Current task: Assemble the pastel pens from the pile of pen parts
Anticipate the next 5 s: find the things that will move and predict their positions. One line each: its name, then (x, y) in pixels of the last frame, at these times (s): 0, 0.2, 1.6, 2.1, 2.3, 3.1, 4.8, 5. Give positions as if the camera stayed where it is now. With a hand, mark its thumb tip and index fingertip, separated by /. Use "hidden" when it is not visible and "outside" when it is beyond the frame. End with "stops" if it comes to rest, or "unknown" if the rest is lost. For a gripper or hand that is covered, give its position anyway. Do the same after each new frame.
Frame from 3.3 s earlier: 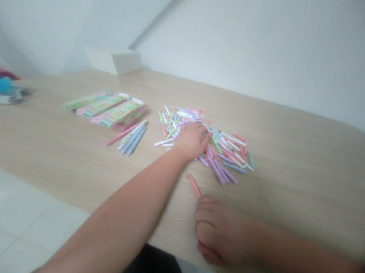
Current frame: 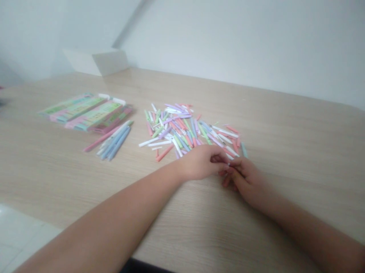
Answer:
left hand: (228, 168)/(228, 168) (229, 170)/(228, 170) (222, 163)/(228, 165) (224, 165)/(229, 166) (225, 168)/(231, 165) (225, 169)/(229, 170) (210, 149)/(212, 147) (209, 149)/(211, 148)
right hand: (227, 168)/(225, 170) (226, 168)/(225, 170) (230, 165)/(233, 163) (229, 166)/(229, 165) (228, 167)/(231, 166) (229, 169)/(226, 162) unknown

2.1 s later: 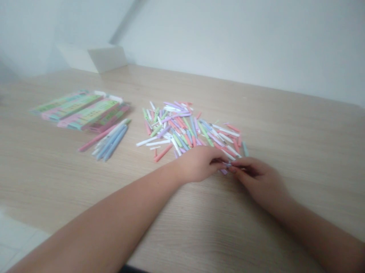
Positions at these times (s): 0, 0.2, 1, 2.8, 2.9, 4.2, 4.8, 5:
left hand: (225, 166)/(230, 166) (226, 169)/(232, 165) (226, 169)/(230, 170) (211, 149)/(212, 147) (210, 148)/(211, 148) (215, 148)/(218, 148) (223, 155)/(228, 155) (227, 156)/(231, 159)

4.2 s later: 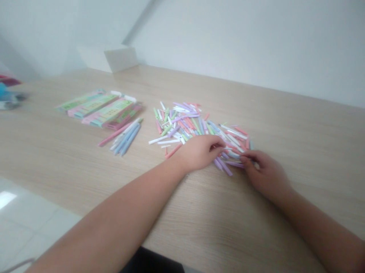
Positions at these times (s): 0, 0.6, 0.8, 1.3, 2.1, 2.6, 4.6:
light blue pen barrel: (233, 162) (233, 162) (244, 165) (232, 161) (234, 156) (232, 154) hidden
left hand: (223, 150)/(226, 149) (231, 156)/(236, 157) (235, 158)/(239, 161) (232, 156)/(237, 159) (231, 157)/(233, 155) (224, 147)/(224, 149) unknown
right hand: (240, 160)/(237, 158) (232, 166)/(232, 153) (234, 164)/(234, 160) (238, 165)/(234, 161) (235, 164)/(236, 156) (243, 155)/(253, 158) (241, 159)/(236, 154)

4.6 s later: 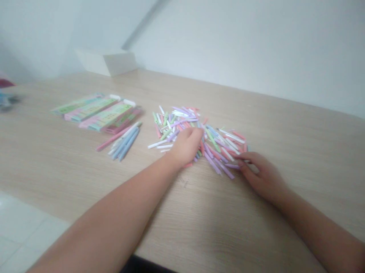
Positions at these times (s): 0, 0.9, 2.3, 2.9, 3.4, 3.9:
light blue pen barrel: hidden hidden hidden (219, 151) (221, 154) (224, 158)
right hand: (239, 164)/(234, 158) (221, 133)/(219, 132) (190, 115)/(189, 113) (185, 127)/(184, 121) (192, 127)/(188, 124) (209, 127)/(206, 126)

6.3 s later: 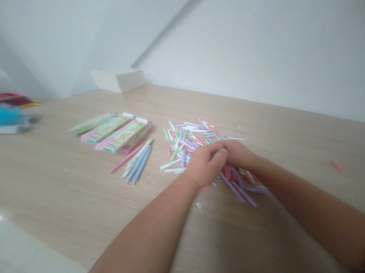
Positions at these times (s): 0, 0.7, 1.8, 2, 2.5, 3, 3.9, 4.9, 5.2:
light blue pen barrel: hidden hidden (226, 160) (225, 157) (223, 154) (223, 154) (222, 154) (228, 170) (229, 172)
white pen refill: hidden hidden hidden hidden (244, 145) (252, 143) hidden hidden hidden
left hand: (223, 151)/(225, 162) (211, 144)/(213, 155) (223, 161)/(220, 161) (222, 159)/(218, 160) (219, 156)/(214, 158) (219, 156)/(213, 157) (218, 156)/(215, 159) (227, 172)/(223, 170) (226, 175)/(222, 172)
right hand: (215, 152)/(214, 155) (223, 150)/(220, 144) (232, 152)/(231, 157) (234, 151)/(235, 156) (238, 149)/(239, 155) (240, 147)/(243, 151) (243, 162)/(242, 164) (246, 165)/(245, 169) (247, 167)/(253, 175)

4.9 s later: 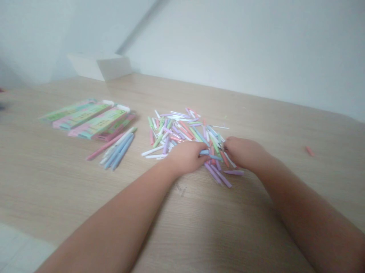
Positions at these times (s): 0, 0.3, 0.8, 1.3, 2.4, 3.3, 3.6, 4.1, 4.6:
light blue pen barrel: (209, 155) (210, 157) (207, 150) (207, 154) (201, 145) stops
white pen refill: hidden hidden (235, 146) (230, 149) (220, 155) (219, 156) (219, 155) (210, 148) (225, 134)
left hand: (208, 157)/(205, 155) (207, 159)/(204, 157) (212, 154)/(211, 150) (215, 158)/(215, 158) (209, 146)/(209, 150) (209, 147)/(208, 151) (209, 148)/(208, 152) (209, 149)/(209, 151) (213, 149)/(209, 150)
right hand: (229, 151)/(228, 155) (228, 153)/(233, 160) (221, 154)/(225, 154) (217, 157)/(220, 158) (214, 158)/(214, 163) (212, 158)/(212, 163) (211, 157)/(209, 160) (211, 152)/(213, 161) (242, 124)/(232, 127)

